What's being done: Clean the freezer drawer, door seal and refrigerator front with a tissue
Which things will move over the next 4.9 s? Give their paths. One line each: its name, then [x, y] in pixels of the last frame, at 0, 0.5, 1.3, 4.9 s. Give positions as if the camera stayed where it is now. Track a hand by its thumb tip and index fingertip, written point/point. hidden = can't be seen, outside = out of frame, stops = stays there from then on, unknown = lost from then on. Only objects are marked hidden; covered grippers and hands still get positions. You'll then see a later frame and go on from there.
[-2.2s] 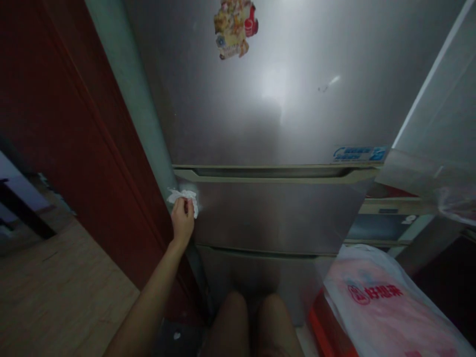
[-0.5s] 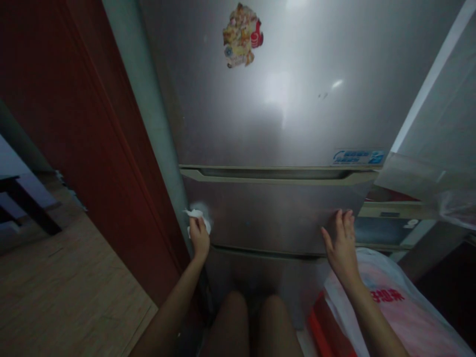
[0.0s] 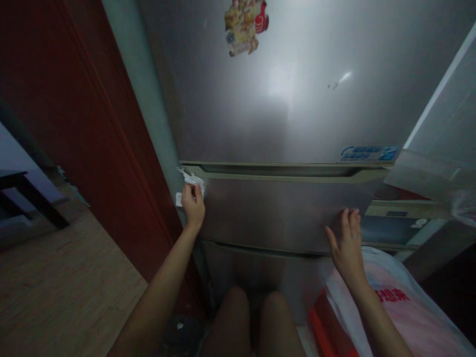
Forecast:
white tissue: [191, 184] [200, 217] [230, 269] [197, 187]
left hand: [197, 185]/[199, 190] [197, 216]/[200, 218] [238, 285]/[231, 266] unknown

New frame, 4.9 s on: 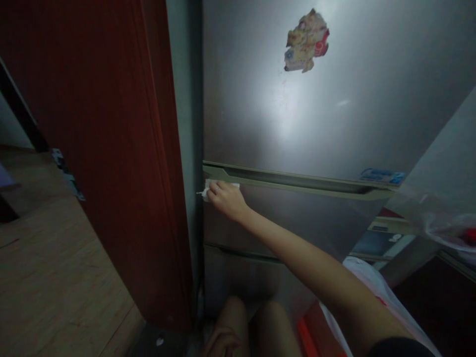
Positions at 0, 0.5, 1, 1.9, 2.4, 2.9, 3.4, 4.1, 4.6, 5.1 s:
white tissue: [217, 189] [219, 193] [215, 197] [211, 199] [211, 199] [216, 195] stops
right hand: [210, 195]/[211, 197] [210, 201]/[213, 201] [217, 190]/[218, 194] [217, 192]/[216, 193] [212, 199]/[212, 199] [211, 199]/[210, 197] [211, 208]/[203, 198] [219, 207]/[205, 197] [218, 205]/[212, 200] [210, 198]/[209, 195]

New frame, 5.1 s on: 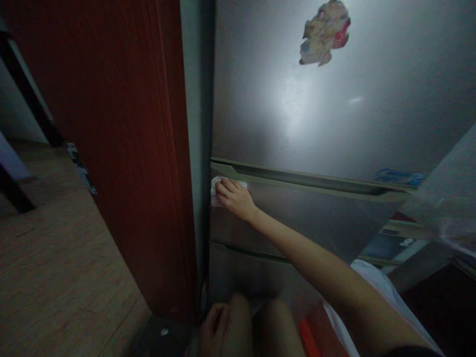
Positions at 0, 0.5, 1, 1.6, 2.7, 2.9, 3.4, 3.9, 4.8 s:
white tissue: [225, 190] [228, 187] [227, 195] [227, 196] [227, 235] [233, 226] [239, 185] [232, 231] [217, 220]
left hand: [230, 307]/[232, 314] [224, 309]/[228, 313] [225, 310]/[228, 314] [223, 311]/[225, 315] [216, 310]/[221, 313] [217, 312]/[221, 314] [227, 307]/[231, 314] [223, 313]/[225, 318] [224, 313]/[223, 310]
right hand: [217, 195]/[216, 192] [217, 195]/[219, 193] [218, 202]/[219, 203] [220, 202]/[220, 202] [221, 246]/[222, 244] [227, 238]/[226, 235] [231, 187]/[230, 187] [226, 243]/[224, 240] [207, 228]/[206, 225]

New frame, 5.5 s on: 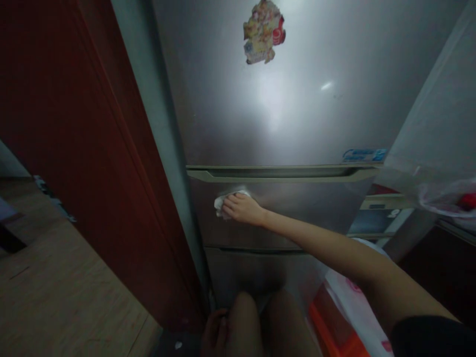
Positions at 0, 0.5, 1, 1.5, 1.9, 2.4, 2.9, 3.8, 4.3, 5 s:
white tissue: [230, 203] [231, 208] [241, 235] [235, 192] [231, 239] [236, 187] [220, 232] [254, 212] [248, 213] [252, 214]
right hand: [224, 211]/[224, 209] [225, 214]/[225, 214] [238, 247]/[239, 246] [230, 197]/[229, 196] [227, 251]/[228, 249] [232, 200]/[231, 198] [214, 244]/[215, 243] [250, 221]/[249, 219] [244, 219]/[243, 218] [249, 223]/[247, 221]

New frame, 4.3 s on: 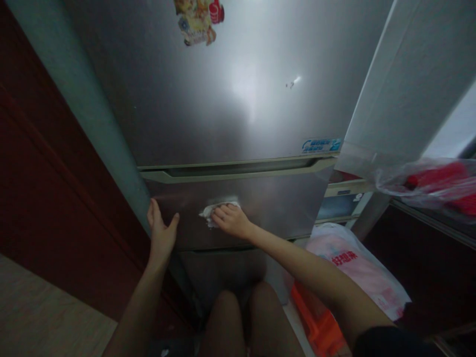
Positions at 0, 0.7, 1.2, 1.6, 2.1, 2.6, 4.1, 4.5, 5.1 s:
white tissue: [218, 212] [222, 212] [210, 207] [225, 236] [232, 190] [241, 239] [247, 205] [241, 205] [249, 232]
right hand: [213, 219]/[213, 218] [219, 223]/[218, 220] [204, 212]/[204, 211] [221, 250]/[222, 248] [229, 192]/[228, 192] [237, 250]/[238, 249] [244, 210]/[242, 209] [239, 210]/[236, 209] [245, 239]/[245, 238]

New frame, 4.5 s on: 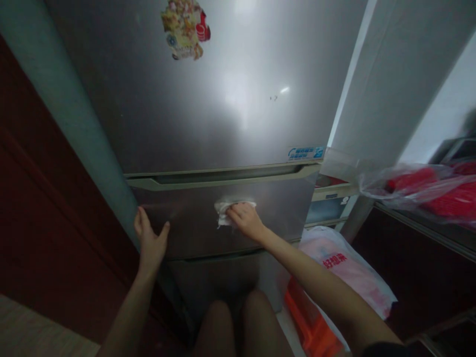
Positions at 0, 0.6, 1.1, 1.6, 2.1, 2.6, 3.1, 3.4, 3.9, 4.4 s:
white tissue: [231, 211] [240, 239] [250, 191] [251, 246] [251, 202] [263, 189] [316, 179] [278, 189] [239, 200] [311, 197]
right hand: [229, 216]/[227, 215] [236, 246]/[236, 245] [249, 191]/[244, 189] [247, 252]/[247, 252] [249, 204]/[245, 202] [264, 187]/[260, 186] [320, 177]/[318, 177] [275, 191]/[272, 189] [236, 205]/[233, 202] [312, 198]/[311, 197]

